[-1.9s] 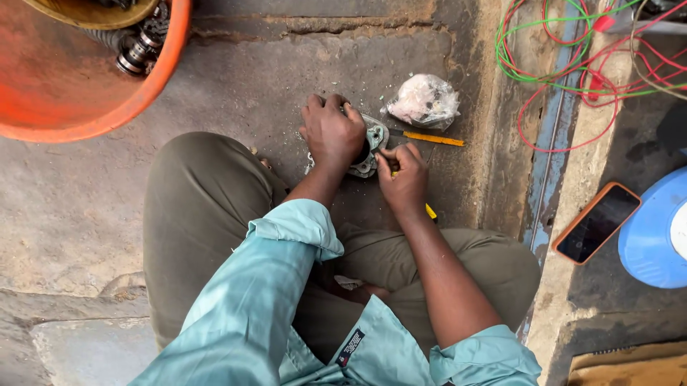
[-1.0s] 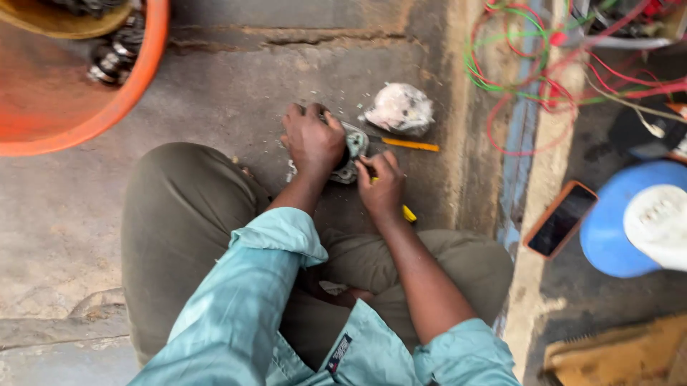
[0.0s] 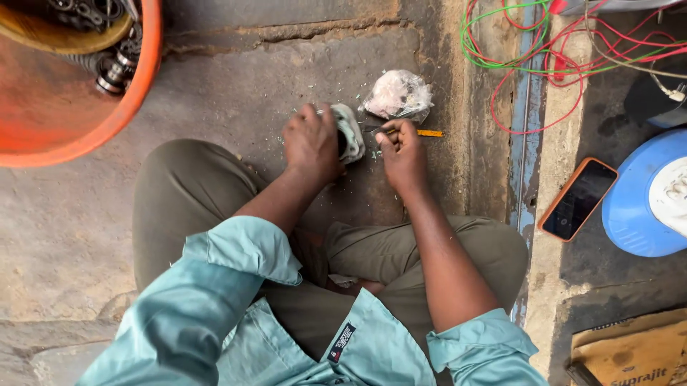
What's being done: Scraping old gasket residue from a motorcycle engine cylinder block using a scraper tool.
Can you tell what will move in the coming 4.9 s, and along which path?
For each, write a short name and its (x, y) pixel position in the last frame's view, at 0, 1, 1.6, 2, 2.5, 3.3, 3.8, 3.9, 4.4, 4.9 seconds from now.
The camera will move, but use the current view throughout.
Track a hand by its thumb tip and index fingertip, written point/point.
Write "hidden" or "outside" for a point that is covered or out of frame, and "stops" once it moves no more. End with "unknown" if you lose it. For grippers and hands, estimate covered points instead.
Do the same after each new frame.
large yellow utility knife: (393, 143) (368, 170) (362, 180) (363, 181) (363, 176) (368, 176) (366, 178) (366, 177) (367, 177) (371, 153)
left hand: (342, 173)/(318, 105) (325, 97)/(314, 102) (325, 97)/(314, 103) (325, 97)/(314, 103) (327, 94)/(314, 104) (323, 100)/(313, 103) stops
right hand: (379, 134)/(385, 128) (354, 142)/(357, 124) (355, 140)/(358, 131) (354, 139)/(357, 132) (348, 140)/(350, 132) (356, 141)/(360, 126) (355, 144)/(357, 135) stops

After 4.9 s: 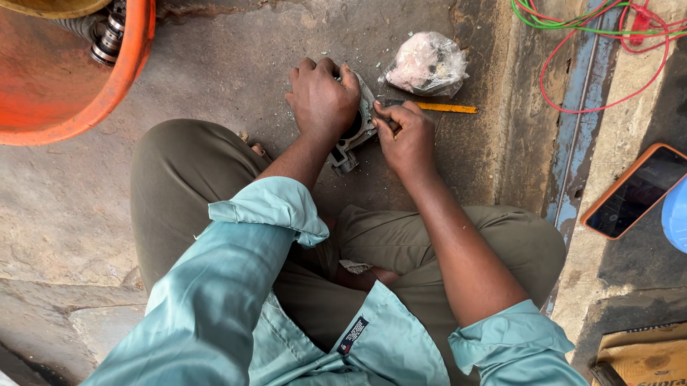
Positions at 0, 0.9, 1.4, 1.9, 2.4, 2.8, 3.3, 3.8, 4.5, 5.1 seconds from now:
large yellow utility knife: (395, 134) (431, 125) (431, 126) (425, 115) (409, 110) (421, 121) (422, 121) (428, 126) (428, 119) (430, 115)
plastic bag of pinkish material: (427, 64) (427, 64) (427, 64) (427, 64) (429, 60) (439, 51) stops
right hand: (377, 119)/(380, 111) (374, 113)/(377, 93) (373, 109)/(383, 110) (373, 109)/(382, 102) (379, 104)/(384, 103) (372, 103)/(375, 97) (371, 112)/(376, 107) (380, 117)/(381, 104) (371, 111)/(372, 101) (371, 106)/(374, 99)

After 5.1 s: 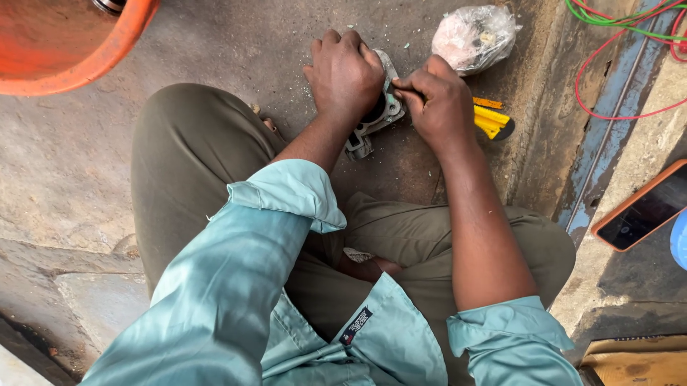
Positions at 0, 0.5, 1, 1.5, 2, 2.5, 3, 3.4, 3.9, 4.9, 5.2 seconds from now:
large yellow utility knife: (457, 110) (469, 109) (470, 110) (470, 118) (434, 140) (415, 141) (412, 146) (403, 144) (398, 143) (398, 140) (398, 135)
right hand: (395, 93)/(399, 86) (396, 98)/(401, 92) (399, 96)/(406, 92) (405, 96)/(412, 93) (411, 99)/(418, 88) (394, 128)/(397, 108) (396, 132)/(398, 111) (390, 130)/(395, 110) stops

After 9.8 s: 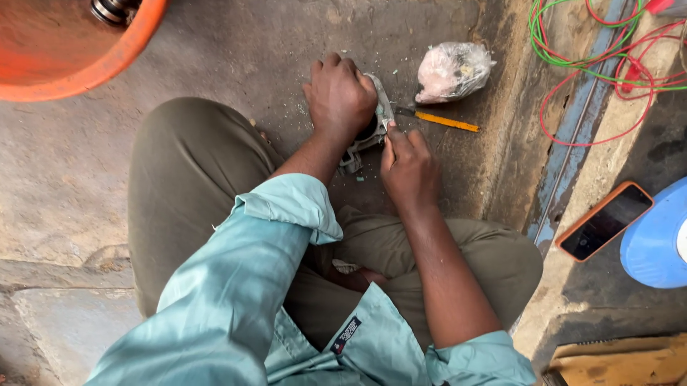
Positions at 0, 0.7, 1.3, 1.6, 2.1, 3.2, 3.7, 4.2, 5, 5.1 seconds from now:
large yellow utility knife: (395, 153) (404, 162) (398, 166) (407, 161) (405, 155) (399, 155) (402, 154) (403, 177) stops
right hand: (389, 146)/(393, 137) (391, 144)/(394, 131) (389, 142)/(394, 139) (390, 143)/(396, 136) (391, 136)/(396, 123) (392, 131)/(395, 122) (395, 128)/(399, 121) (388, 134)/(393, 123) (402, 127)/(410, 112) (393, 129)/(399, 115)

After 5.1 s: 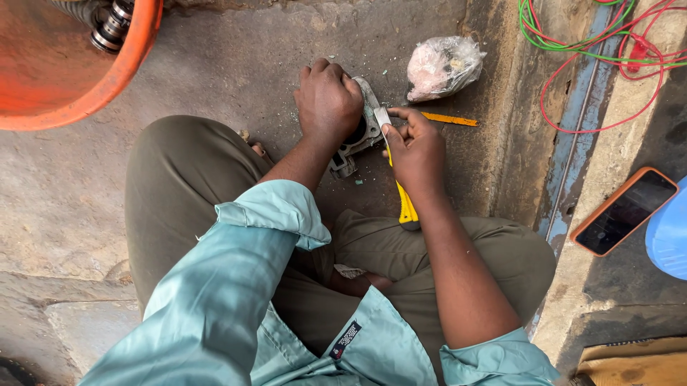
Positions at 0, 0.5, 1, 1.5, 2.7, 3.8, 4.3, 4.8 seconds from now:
large yellow utility knife: (399, 174) (420, 153) (418, 160) (415, 161) (429, 142) (428, 141) (420, 118) (440, 143)
left hand: (344, 80)/(342, 82) (344, 81)/(341, 81) (345, 80)/(341, 81) (344, 79)/(342, 82) (344, 82)/(343, 83) (350, 81)/(346, 82) (356, 72)/(347, 90) (358, 72)/(346, 89)
right hand: (384, 128)/(390, 113) (391, 124)/(392, 109) (376, 130)/(382, 111) (377, 132)/(383, 118) (375, 121)/(376, 107) (377, 112)/(387, 110) (389, 104)/(395, 100) (386, 122)/(394, 113)

